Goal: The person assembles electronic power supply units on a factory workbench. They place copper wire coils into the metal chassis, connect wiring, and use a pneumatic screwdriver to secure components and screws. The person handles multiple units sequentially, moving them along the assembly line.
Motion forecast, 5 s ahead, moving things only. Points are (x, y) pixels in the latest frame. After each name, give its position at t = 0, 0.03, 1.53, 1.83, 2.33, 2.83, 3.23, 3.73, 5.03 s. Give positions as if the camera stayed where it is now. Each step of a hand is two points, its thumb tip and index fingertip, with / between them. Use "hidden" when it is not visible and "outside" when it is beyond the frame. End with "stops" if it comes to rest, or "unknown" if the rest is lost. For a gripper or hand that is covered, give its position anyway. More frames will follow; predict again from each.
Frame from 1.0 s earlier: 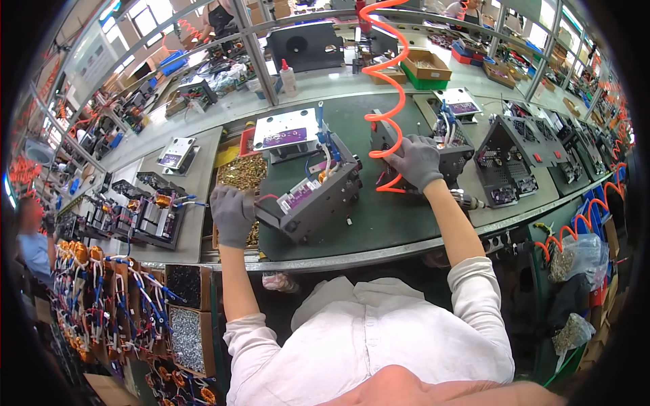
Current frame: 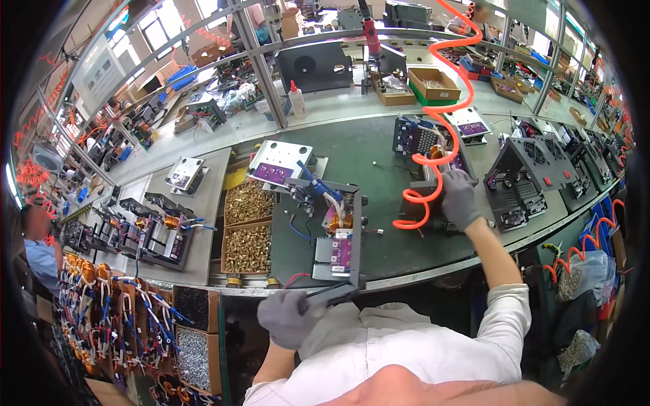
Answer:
dark metal power supply chassis: (330, 239) (333, 236) (386, 221) (397, 227) (390, 222) (385, 216) stops
dark metal power supply chassis: (432, 162) (432, 162) (412, 149) stops
pneumatic screwdriver with orange hose: (470, 225) (470, 225) (486, 221) (496, 220) (458, 199) (473, 202) (485, 211) (476, 212) (470, 216)
silver heatsink module with purple board: (283, 167) (283, 167) (283, 167) (283, 167) (283, 167) (283, 167) (281, 168) (308, 164) (301, 164)
left hand: (313, 299)/(300, 295) (320, 300)/(306, 293) (317, 212)/(313, 208) (335, 251)/(327, 244) (348, 246)/(339, 223) (325, 243)/(321, 217) (247, 172)/(253, 173) (292, 179)/(286, 179) (212, 235)/(218, 235)
right hand: (442, 192)/(438, 178) (440, 190)/(438, 178) (478, 210)/(484, 206) (495, 207)/(497, 199) (443, 213)/(449, 203) (452, 218)/(466, 206) (462, 226)/(472, 208) (455, 230)/(466, 209) (446, 230)/(457, 209)

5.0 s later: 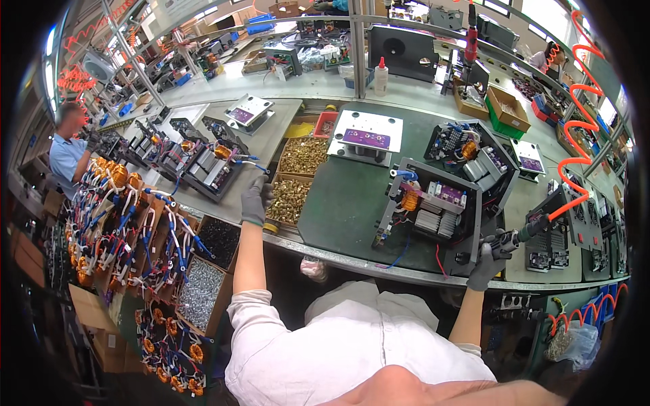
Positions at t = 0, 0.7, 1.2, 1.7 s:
pneumatic screwdriver with orange hose: (510, 240) (531, 292) (524, 294) (523, 153)
small screw: hidden (434, 242) (452, 237) (457, 178)
left hand: (262, 177)/(268, 178) (425, 224)/(440, 237) (440, 232)/(451, 241) (428, 195)/(425, 167)
right hand: (483, 245)/(499, 231) (511, 295)/(545, 271) (502, 288)/(533, 277) (499, 154)/(509, 136)

